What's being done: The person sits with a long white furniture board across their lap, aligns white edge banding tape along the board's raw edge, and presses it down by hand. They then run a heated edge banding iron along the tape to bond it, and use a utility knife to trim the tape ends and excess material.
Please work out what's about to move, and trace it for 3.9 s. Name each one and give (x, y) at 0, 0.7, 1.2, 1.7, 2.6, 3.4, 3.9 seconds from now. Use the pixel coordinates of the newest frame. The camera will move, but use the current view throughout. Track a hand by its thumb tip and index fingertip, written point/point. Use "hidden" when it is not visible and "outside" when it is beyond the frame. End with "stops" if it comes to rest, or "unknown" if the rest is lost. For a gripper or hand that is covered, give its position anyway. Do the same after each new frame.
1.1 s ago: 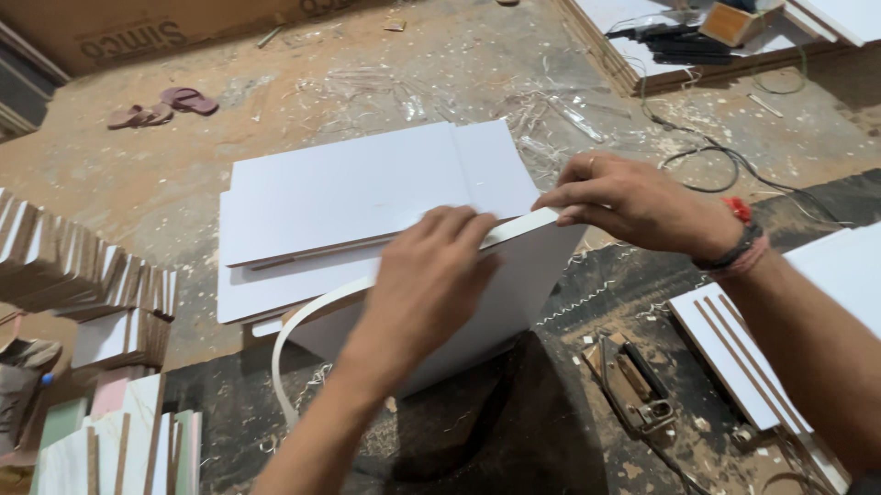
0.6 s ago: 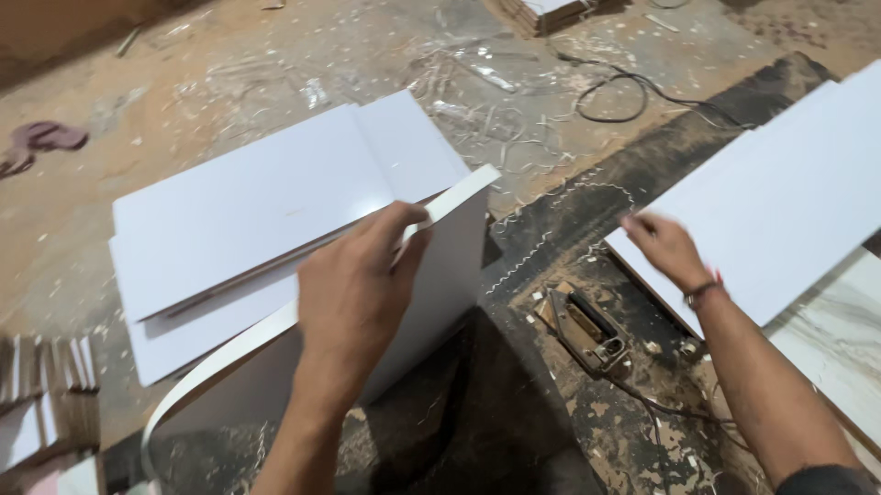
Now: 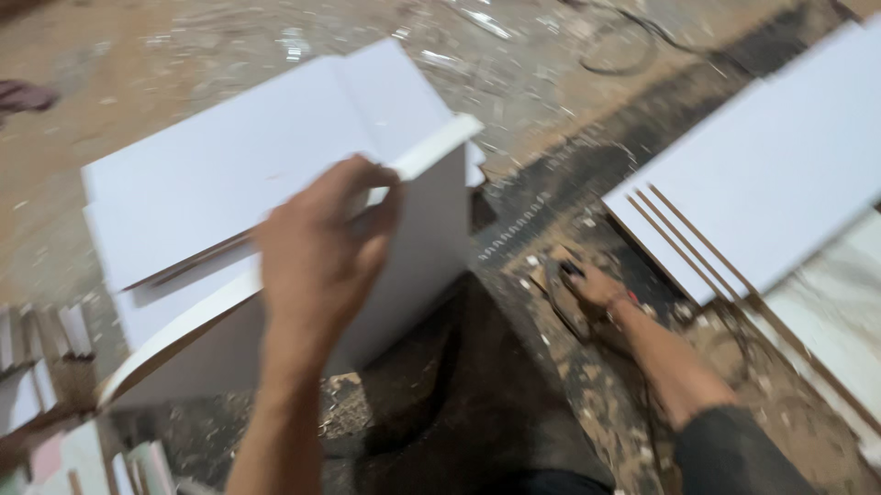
white furniture board: (379, 296) (369, 305) (332, 307) (298, 325) (263, 347) (285, 309) (277, 341)
white edge banding tape: (193, 320) (185, 318) (165, 315) (110, 363) (104, 357) (149, 323) (161, 317)
metal iron with black handle: (571, 296) (553, 93) (438, 127) (349, 172) (226, 241) (455, 66) (227, 248)
left hand: (395, 194)/(392, 185) (402, 177)/(395, 169) (345, 201)/(340, 195) (268, 255)/(251, 252) (154, 335)/(145, 326) (144, 349)/(131, 340) (166, 337)/(144, 328)
right hand: (552, 269)/(557, 251) outside outside (316, 47)/(335, 23) (171, 107)/(231, 88) outside (174, 115)/(230, 92)

